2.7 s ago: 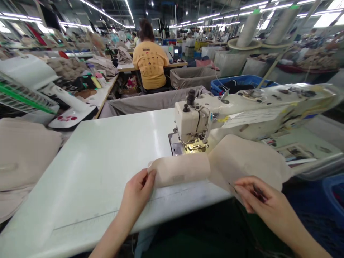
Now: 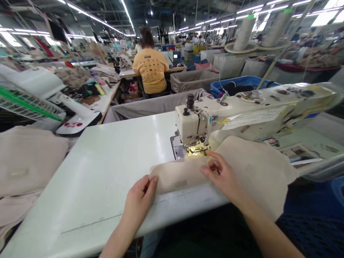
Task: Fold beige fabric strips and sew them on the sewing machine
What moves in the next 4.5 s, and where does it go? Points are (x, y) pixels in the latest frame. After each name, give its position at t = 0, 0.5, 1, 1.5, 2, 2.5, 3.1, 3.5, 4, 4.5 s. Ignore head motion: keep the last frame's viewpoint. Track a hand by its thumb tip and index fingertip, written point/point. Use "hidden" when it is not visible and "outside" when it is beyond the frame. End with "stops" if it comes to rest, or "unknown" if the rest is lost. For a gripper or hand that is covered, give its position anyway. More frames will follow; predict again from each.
black thread snips: (216, 167) (209, 176) (209, 180) (209, 180) (210, 180) (209, 180) (210, 174) (209, 173) stops
left hand: (156, 178)/(151, 192) (153, 179)/(149, 194) (151, 186)/(155, 176) (152, 183)/(157, 180) (151, 183)/(157, 178) (151, 182)/(157, 178) (154, 178)/(157, 178) stops
right hand: (202, 166)/(206, 155) (198, 174)/(200, 177) (198, 178)/(197, 177) (198, 178)/(198, 178) (198, 178)/(199, 178) (197, 178)/(198, 178) (200, 171)/(199, 172) stops

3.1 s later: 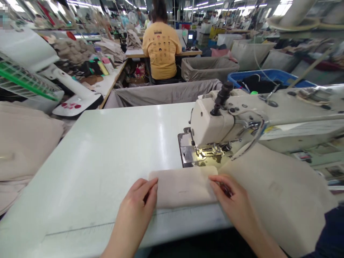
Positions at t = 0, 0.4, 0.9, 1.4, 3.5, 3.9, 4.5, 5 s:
beige fabric piece: (183, 187) (183, 186) (182, 187) (181, 186) (187, 158) (186, 156) (185, 145) (182, 137)
black thread snips: (225, 188) (223, 187) (222, 186) (219, 185) (201, 181) (201, 178) (202, 180) (203, 173)
right hand: (212, 182)/(209, 182) (212, 181)/(208, 183) (211, 181)/(207, 182) (210, 181)/(207, 181) (201, 180)/(200, 178) (200, 177)/(200, 178) (205, 178)/(198, 170) (203, 174)/(198, 164)

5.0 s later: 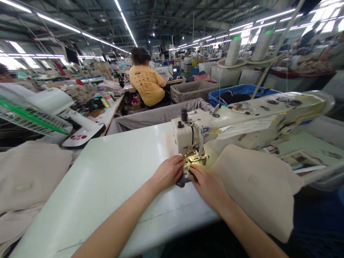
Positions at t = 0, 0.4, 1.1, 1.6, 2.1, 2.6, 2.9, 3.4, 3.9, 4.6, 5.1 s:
beige fabric piece: (172, 148) (172, 148) (160, 175) (162, 179) (167, 151) (170, 143) (168, 143) (161, 147) (159, 178) (159, 178) (163, 178)
black thread snips: (193, 177) (193, 177) (194, 181) (195, 189) (195, 187) (194, 184) (194, 184) (193, 184) (195, 185) (196, 183) (198, 189)
left hand: (183, 167)/(188, 163) (182, 168)/(187, 161) (190, 187)/(188, 173) (189, 192)/(190, 182) (181, 166)/(186, 161) (181, 164)/(186, 160) (181, 164)/(185, 159) (178, 161)/(180, 159) (183, 174)/(187, 169) (183, 173)/(187, 167) (190, 191)/(194, 183)
right hand: (193, 177)/(188, 169) (195, 178)/(189, 171) (196, 181)/(189, 175) (198, 188)/(190, 179) (197, 186)/(189, 178) (195, 184)/(188, 177) (196, 184)/(188, 177) (194, 183)/(188, 177) (194, 186)/(190, 181) (195, 183)/(190, 178) (199, 190)/(191, 180)

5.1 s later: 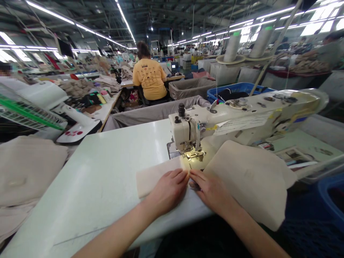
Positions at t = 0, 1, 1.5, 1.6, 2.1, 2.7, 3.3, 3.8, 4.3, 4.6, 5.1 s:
beige fabric piece: (160, 174) (156, 158) (158, 157) (157, 157) (153, 173) (167, 177) (157, 177) (157, 173) (156, 173) (157, 173) (160, 169)
black thread snips: (194, 184) (190, 173) (190, 174) (190, 173) (195, 173) (205, 177) (195, 193) (193, 178) (192, 178) (193, 179) (195, 183)
left hand: (186, 186)/(190, 179) (180, 164)/(184, 159) (181, 164)/(185, 159) (181, 164)/(184, 159) (179, 181)/(183, 170) (156, 165)/(150, 166) (177, 181)/(180, 176) (187, 172)/(187, 163) (187, 172)/(186, 163) (186, 171)/(187, 162) (186, 181)/(189, 175)
right hand: (196, 185)/(188, 176) (191, 175)/(187, 168) (190, 174)/(187, 168) (190, 174)/(187, 168) (194, 171)/(191, 167) (203, 176)/(194, 171) (203, 193)/(189, 190) (202, 181)/(187, 175) (202, 181)/(187, 176) (200, 178)/(187, 175) (203, 184)/(188, 173)

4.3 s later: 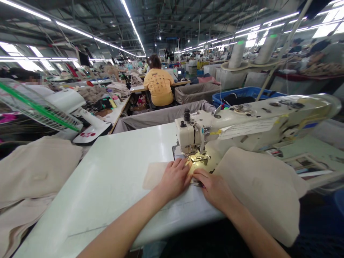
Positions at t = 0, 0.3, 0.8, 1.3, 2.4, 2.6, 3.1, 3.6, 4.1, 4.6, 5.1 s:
beige fabric piece: (162, 174) (162, 174) (166, 171) (163, 157) (163, 155) (161, 155) (186, 202) (193, 200) (193, 198) (192, 187) (188, 176)
black thread snips: (197, 181) (197, 182) (199, 186) (195, 172) (195, 180) (194, 180) (195, 181) (198, 181) (196, 179) (198, 185) (206, 175)
left hand: (191, 174)/(191, 166) (191, 174)/(191, 165) (190, 184)/(193, 178) (187, 166)/(188, 166) (184, 166)/(187, 159) (183, 166)/(186, 157) (182, 172)/(186, 169) (190, 172)/(190, 167) (189, 172)/(190, 167) (192, 189)/(193, 182) (187, 176)/(189, 173)
right hand: (206, 184)/(192, 179) (205, 181)/(192, 178) (208, 187)/(192, 176) (199, 171)/(188, 167) (200, 180)/(190, 172) (199, 180)/(189, 173) (193, 182)/(189, 174) (201, 183)/(192, 174) (200, 181)/(192, 174) (203, 186)/(193, 180) (207, 176)/(199, 171)

